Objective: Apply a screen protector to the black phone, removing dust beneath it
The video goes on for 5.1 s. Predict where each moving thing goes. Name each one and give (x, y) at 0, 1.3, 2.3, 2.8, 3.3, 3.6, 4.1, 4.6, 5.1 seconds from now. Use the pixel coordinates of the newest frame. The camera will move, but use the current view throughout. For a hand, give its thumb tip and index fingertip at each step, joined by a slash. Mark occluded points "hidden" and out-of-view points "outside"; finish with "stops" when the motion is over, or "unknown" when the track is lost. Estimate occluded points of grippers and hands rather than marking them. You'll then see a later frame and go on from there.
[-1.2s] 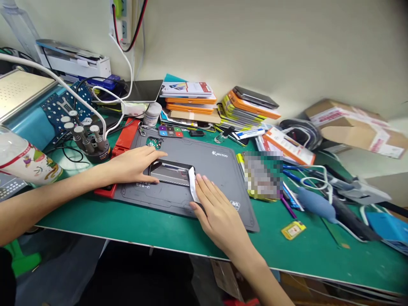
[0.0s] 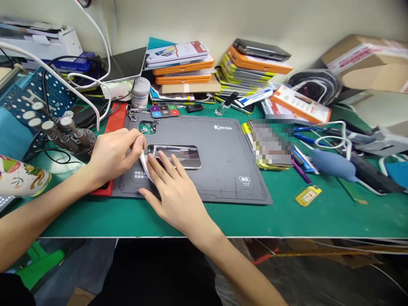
white cleaning cloth: (145, 164) (163, 167) (185, 162) (148, 157) (178, 157) (172, 154) (165, 151) (163, 149) (168, 148)
left hand: (141, 138)/(140, 148) (144, 144)/(140, 151) (140, 143)/(136, 152) stops
right hand: (141, 188)/(145, 160) (164, 187)/(163, 162) (185, 180)/(185, 163) (129, 192)/(151, 154) (175, 176)/(182, 154) (164, 176)/(175, 152) (162, 170)/(170, 148) (152, 169)/(166, 146) (160, 167)/(172, 146)

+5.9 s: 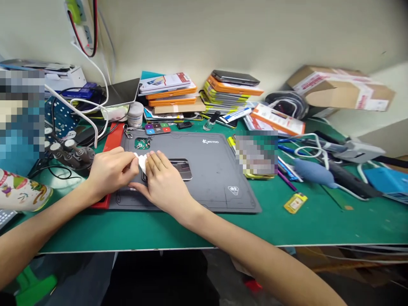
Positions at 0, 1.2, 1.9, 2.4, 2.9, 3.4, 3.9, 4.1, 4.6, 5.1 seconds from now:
white cleaning cloth: (143, 163) (162, 164) (152, 162) (148, 165) (158, 161) (161, 164) (177, 158) (173, 162) (154, 176) (164, 168)
left hand: (135, 160)/(129, 171) (135, 156)/(135, 165) (137, 156)/(136, 163) (137, 157)/(136, 163) (135, 155)/(132, 164) (136, 158)/(132, 165) (146, 170)/(144, 162) (142, 164)/(145, 162) (143, 168)/(146, 164) (149, 183)/(150, 177)
right hand: (130, 186)/(146, 159) (147, 183)/(167, 163) (138, 186)/(159, 163) (130, 188)/(149, 162) (147, 186)/(162, 159) (156, 178)/(163, 162) (184, 166)/(176, 155) (182, 174)/(170, 163) (166, 191)/(155, 183) (174, 179)/(165, 174)

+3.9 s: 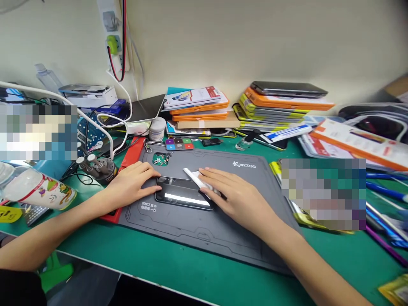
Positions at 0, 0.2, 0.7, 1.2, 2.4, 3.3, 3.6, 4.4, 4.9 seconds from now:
white cleaning cloth: (196, 178) (190, 184) (167, 195) (179, 189) (177, 193) (171, 197) (168, 196) (176, 189) (162, 194)
left hand: (159, 187)/(159, 177) (156, 180)/(160, 177) (157, 184)/(161, 180) (159, 203)/(163, 195) (159, 200)/(162, 200) (161, 200)/(151, 198) (161, 201)/(153, 196) (156, 184)/(151, 182) (157, 183)/(152, 181)
right hand: (204, 189)/(195, 175) (199, 199)/(186, 184) (178, 215)/(167, 203) (189, 203)/(179, 196) (189, 211)/(177, 201) (184, 215)/(167, 204) (181, 211)/(161, 201) (188, 209)/(172, 196) (175, 218)/(161, 200)

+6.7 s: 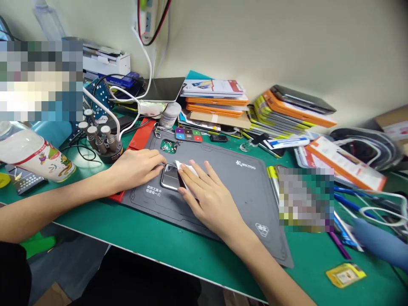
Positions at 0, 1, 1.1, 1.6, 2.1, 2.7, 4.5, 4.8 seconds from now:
white cleaning cloth: (185, 170) (187, 165) (186, 165) (185, 164) (186, 165) (186, 164) (168, 168) (169, 169)
left hand: (162, 166)/(162, 165) (170, 176)/(164, 162) stops
right hand: (181, 187)/(178, 169) (189, 185)/(183, 168) (189, 185)/(183, 168) (188, 185)/(182, 169) (190, 184)/(182, 169) (190, 184)/(183, 169) (170, 193)/(164, 169) (174, 190)/(166, 171)

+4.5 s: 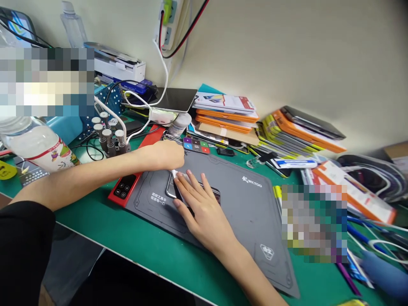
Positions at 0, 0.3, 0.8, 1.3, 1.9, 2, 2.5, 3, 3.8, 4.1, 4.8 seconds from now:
white cleaning cloth: (175, 176) (176, 178) (175, 185) (181, 173) (181, 180) (179, 178) (182, 183) (182, 190) (179, 191) (180, 189) (184, 185)
right hand: (175, 202)/(172, 177) (180, 199)/(173, 179) (175, 201)/(170, 178) (182, 193)/(176, 173) (182, 194)/(176, 175) (179, 195)/(173, 175) (182, 200)/(176, 183) (185, 191)/(173, 179) (181, 187)/(167, 176) (181, 184)/(167, 174) (187, 189)/(172, 177)

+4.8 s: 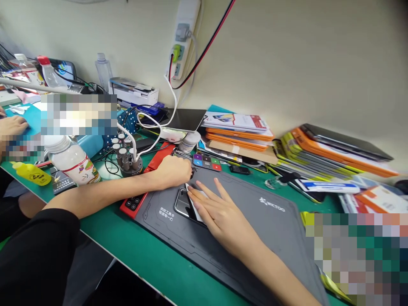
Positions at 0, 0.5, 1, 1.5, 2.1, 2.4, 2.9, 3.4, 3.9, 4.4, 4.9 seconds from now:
white cleaning cloth: (193, 201) (188, 205) (217, 209) (252, 226) (256, 223) (243, 228) (235, 229) (239, 232) (260, 223) stops
left hand: (187, 169)/(182, 168) (186, 172)/(181, 171) (201, 171)/(195, 173) (192, 204)/(196, 189) (191, 217)/(197, 197) (191, 217)/(199, 195) (193, 218)/(200, 195) (192, 216)/(199, 193) (189, 219)/(196, 198) (190, 219)/(198, 200) (186, 221)/(192, 202)
right hand: (195, 205)/(181, 193) (188, 214)/(178, 195) (226, 229)/(215, 209) (261, 224)/(248, 216) (254, 227)/(252, 216) (255, 228)/(249, 225) (250, 243)/(238, 238) (252, 235)/(241, 230) (268, 223)/(263, 206) (241, 246)/(224, 233) (236, 247)/(223, 234)

